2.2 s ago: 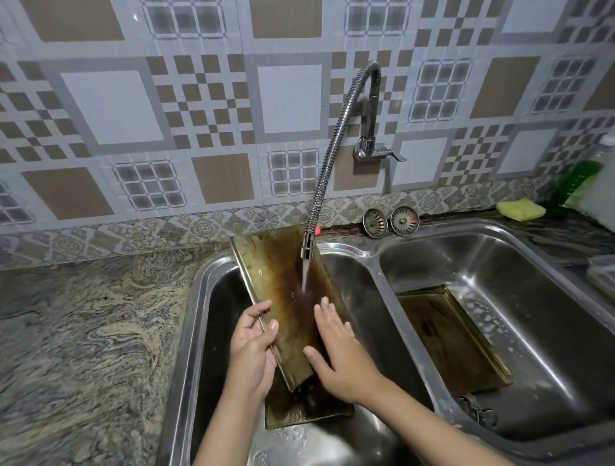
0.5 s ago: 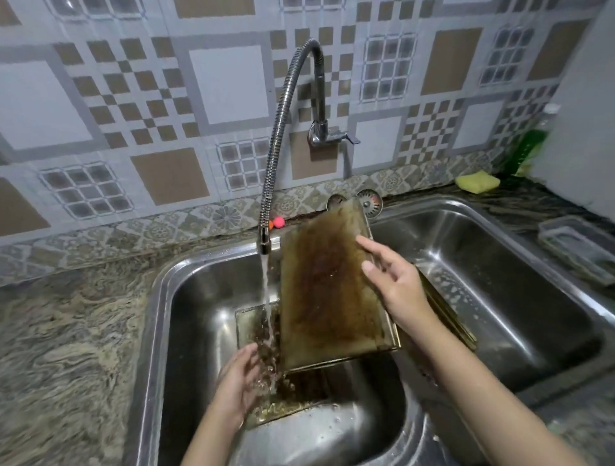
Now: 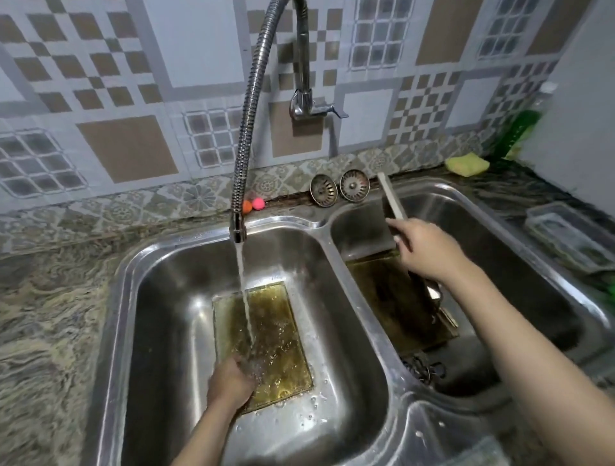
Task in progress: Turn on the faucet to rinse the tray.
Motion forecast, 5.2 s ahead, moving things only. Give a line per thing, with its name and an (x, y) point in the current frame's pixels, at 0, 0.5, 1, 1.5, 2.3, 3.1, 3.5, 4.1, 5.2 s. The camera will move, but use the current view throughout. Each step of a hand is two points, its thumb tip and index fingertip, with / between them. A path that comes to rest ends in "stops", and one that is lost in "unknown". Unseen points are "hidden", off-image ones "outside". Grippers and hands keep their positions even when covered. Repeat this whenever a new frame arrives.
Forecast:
stained metal baking tray: (411, 245) (393, 298) (400, 305) stops
stained metal baking tray: (262, 344) (261, 346) (266, 343) (272, 327) (279, 294) (230, 308) (258, 314) (243, 342) (242, 318)
left hand: (256, 371)/(251, 367) (223, 378)/(228, 360) (232, 373)/(238, 336) (245, 377)/(250, 333) (253, 335)/(248, 288) (206, 344)/(198, 298) (226, 347)/(228, 315) (243, 323)/(247, 296) (217, 322)/(211, 291)
right hand: (396, 239)/(386, 217) (365, 275)/(364, 254) (299, 316)/(293, 289) (291, 332)/(296, 296) (254, 254)/(265, 225) (295, 291)/(285, 277) (305, 291)/(290, 275) (253, 365)/(238, 332) (254, 313)/(246, 274)

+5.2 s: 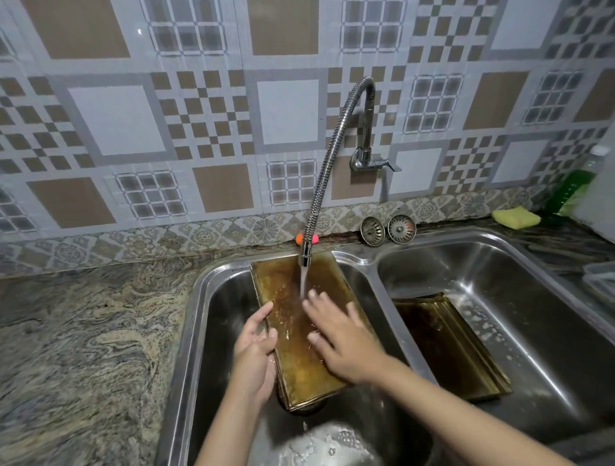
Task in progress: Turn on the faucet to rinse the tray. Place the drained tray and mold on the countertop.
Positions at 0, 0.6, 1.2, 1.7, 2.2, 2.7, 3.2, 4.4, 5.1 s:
stained metal baking tray: (307, 327) (335, 351) (333, 343) (498, 292) (469, 324) (467, 351) (467, 332) stops
bunch of metal cookie molds: (478, 422) (478, 422) (478, 422) (478, 422) (478, 422) (478, 422) hidden (490, 425) (469, 419)
chrome faucet lever: (386, 164) (386, 164) (386, 164) (386, 164) (386, 164) (386, 164) (388, 163) (387, 151) (387, 151)
flexible chrome faucet spout: (332, 159) (332, 159) (332, 159) (332, 159) (332, 159) (332, 159) (350, 128) (391, 179) (391, 179)
left hand: (279, 334)/(277, 305) (289, 346)/(289, 322) (280, 346)/(285, 320) (392, 330)/(390, 313) (437, 382)/(413, 335) (430, 370)/(411, 334) (331, 219)/(333, 201) (487, 417)/(484, 427) (458, 394)/(451, 387)
right hand: (311, 329)/(307, 295) (309, 286)/(317, 258) (371, 330)/(372, 296) (546, 274)/(546, 241) (446, 333)/(438, 298) (415, 333)/(403, 316) (399, 190)/(389, 176) (514, 406)/(503, 419) (495, 420)/(460, 388)

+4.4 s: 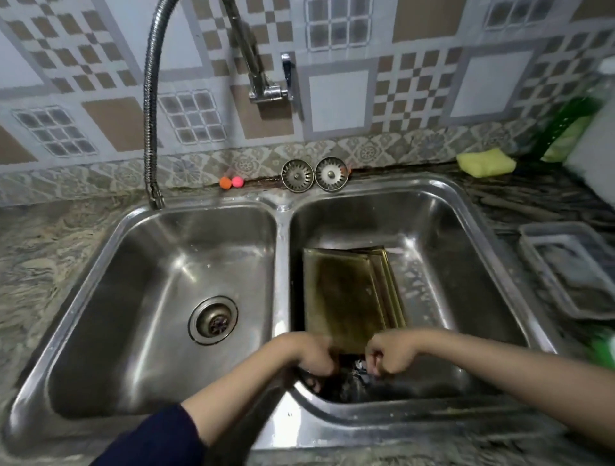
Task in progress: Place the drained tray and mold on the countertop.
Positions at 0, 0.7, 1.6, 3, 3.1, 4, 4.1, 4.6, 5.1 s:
stained metal baking tray: hidden hidden hidden hidden hidden (497, 59) (505, 56) outside outside
stained metal baking tray: (344, 300) (344, 300) (344, 300) (357, 273) (360, 271) (441, 91) (448, 85) (544, 103) (584, 173)
dark stained metal baking tray: hidden hidden hidden hidden hidden (506, 63) (514, 60) outside outside
bunch of metal cookie molds: (348, 377) (344, 368) (346, 348) (364, 303) (365, 301) (439, 163) (447, 162) (533, 206) (564, 297)
left hand: (329, 369)/(330, 378) (327, 345)/(334, 338) (337, 348)/(344, 336) (371, 284)/(340, 275) (368, 279)/(341, 269) (443, 153)/(412, 124) (449, 155)/(421, 121) (540, 194)/(498, 142) (566, 285)/(513, 204)
right hand: (381, 363)/(371, 373) (366, 373)/(353, 340) (363, 366)/(345, 351) (369, 292)/(386, 260) (368, 295)/(377, 262) (442, 173)/(459, 131) (451, 170)/(468, 128) (538, 217)/(573, 156) (564, 316)/outside

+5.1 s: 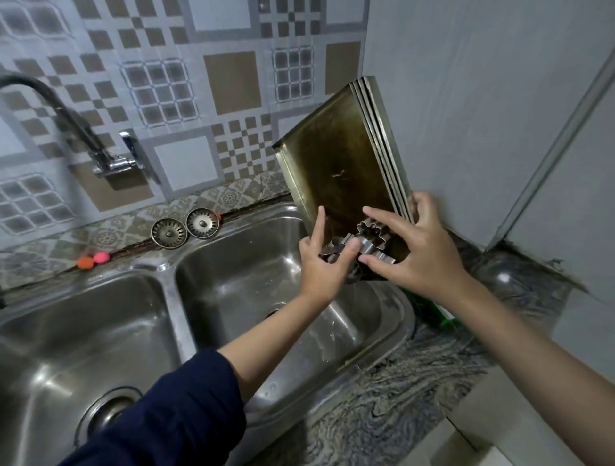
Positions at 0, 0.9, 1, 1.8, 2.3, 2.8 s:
stained metal baking tray: (341, 178) (160, 330) (124, 369) outside outside outside
bunch of metal cookie molds: (358, 246) (177, 373) (140, 409) outside outside outside
left hand: (358, 240)/(323, 205) (126, 335)/(122, 356) (53, 373)/(81, 393) unknown
right hand: (362, 257)/(367, 207) (178, 375)/(182, 314) (145, 403)/(151, 345) outside outside outside

